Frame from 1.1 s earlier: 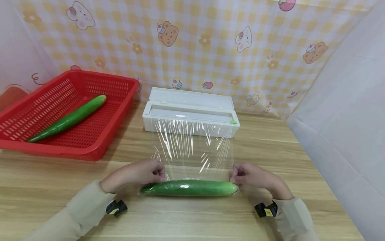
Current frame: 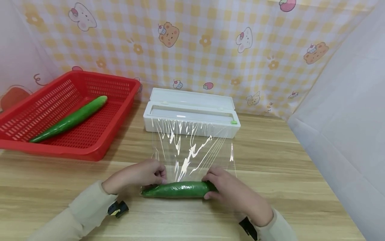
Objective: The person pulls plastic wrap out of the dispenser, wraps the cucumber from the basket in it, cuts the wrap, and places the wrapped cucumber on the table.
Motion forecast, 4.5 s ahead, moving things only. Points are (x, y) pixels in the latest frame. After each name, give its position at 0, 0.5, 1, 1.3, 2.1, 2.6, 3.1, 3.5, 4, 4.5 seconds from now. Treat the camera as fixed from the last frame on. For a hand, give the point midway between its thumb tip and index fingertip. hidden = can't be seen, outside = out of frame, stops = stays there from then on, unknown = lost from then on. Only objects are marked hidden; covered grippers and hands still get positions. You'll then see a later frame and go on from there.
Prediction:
left hand: (161, 184) (161, 185) (165, 178) (186, 198) (177, 191) (170, 190) (165, 186) (162, 184) (159, 188) (157, 184)
right hand: (201, 191) (204, 195) (204, 196) (204, 196) (208, 193) (214, 191) (216, 187) (216, 183) (215, 183) (218, 180)

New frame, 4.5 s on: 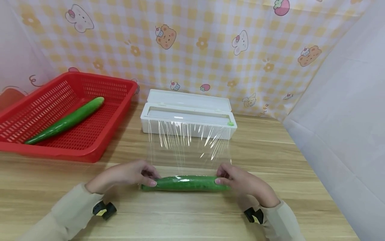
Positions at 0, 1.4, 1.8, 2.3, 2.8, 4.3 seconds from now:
green cucumber: (186, 183) (185, 178) (186, 175) (186, 174) (187, 173) (185, 166)
clear plastic wrap sheet: (189, 151) (188, 149) (188, 148) (188, 147) (189, 147) (187, 144)
left hand: (154, 185) (151, 177) (151, 171) (157, 161) (168, 174) (164, 163)
right hand: (215, 180) (215, 178) (216, 175) (216, 174) (216, 173) (199, 168)

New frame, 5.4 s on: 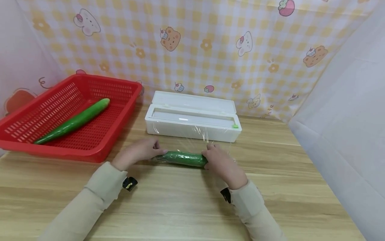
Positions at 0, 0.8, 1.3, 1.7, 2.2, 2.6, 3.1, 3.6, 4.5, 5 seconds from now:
green cucumber: (187, 159) (189, 157) (189, 152) (188, 150) (189, 146) (189, 147) (192, 152) (190, 149) stops
left hand: (162, 152) (175, 157) (174, 151) (172, 152) (171, 147) (171, 148) (182, 154) (181, 148) stops
right hand: (201, 163) (201, 155) (202, 153) (202, 151) (203, 148) (233, 130) (238, 130) (232, 128) (234, 131) (233, 133)

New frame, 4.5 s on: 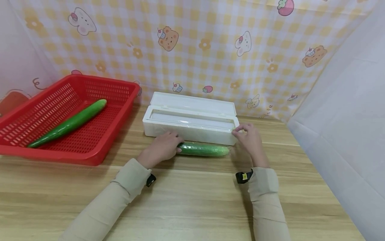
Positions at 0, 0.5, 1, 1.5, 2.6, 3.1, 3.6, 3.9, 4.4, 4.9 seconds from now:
green cucumber: (189, 149) (189, 149) (189, 149) (188, 150) (187, 153) (188, 153) (191, 156) (198, 157) stops
clear plastic wrap sheet: (189, 139) (190, 139) (190, 139) (190, 139) (189, 141) (190, 140) (191, 142) (214, 146) stops
left hand: (180, 147) (181, 148) (180, 148) (179, 151) (179, 153) (178, 152) (183, 148) (194, 146) (215, 145) (228, 128)

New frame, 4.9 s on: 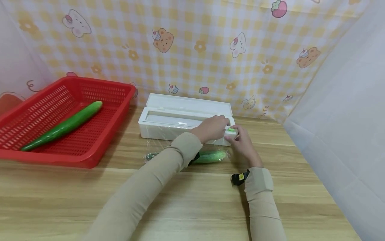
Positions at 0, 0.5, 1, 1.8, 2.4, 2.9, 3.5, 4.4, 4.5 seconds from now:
small green slide cutter: (231, 130) (232, 130) hidden hidden (193, 126) stops
left hand: (224, 128) (228, 131) (229, 128) (214, 128) (189, 127) (188, 127) stops

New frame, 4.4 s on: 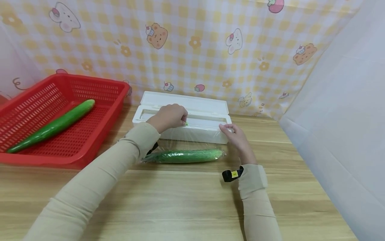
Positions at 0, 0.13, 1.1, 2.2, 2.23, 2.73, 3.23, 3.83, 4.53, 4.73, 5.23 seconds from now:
clear plastic wrap sheet: (183, 144) (183, 144) (183, 144) (183, 144) (183, 144) (183, 144) (182, 144) (182, 145) (182, 148) (181, 152) (180, 156)
small green slide cutter: (186, 124) (186, 124) (175, 123) (140, 119) (140, 119) (138, 118) stops
left hand: (181, 125) (181, 125) (171, 123) (132, 120) (132, 120) (152, 125) (168, 156) (167, 161) (166, 165) (164, 165) (155, 162)
right hand: (220, 127) (219, 128) (220, 129) (221, 129) (221, 129) (223, 127) (215, 141) (200, 160) (200, 165) stops

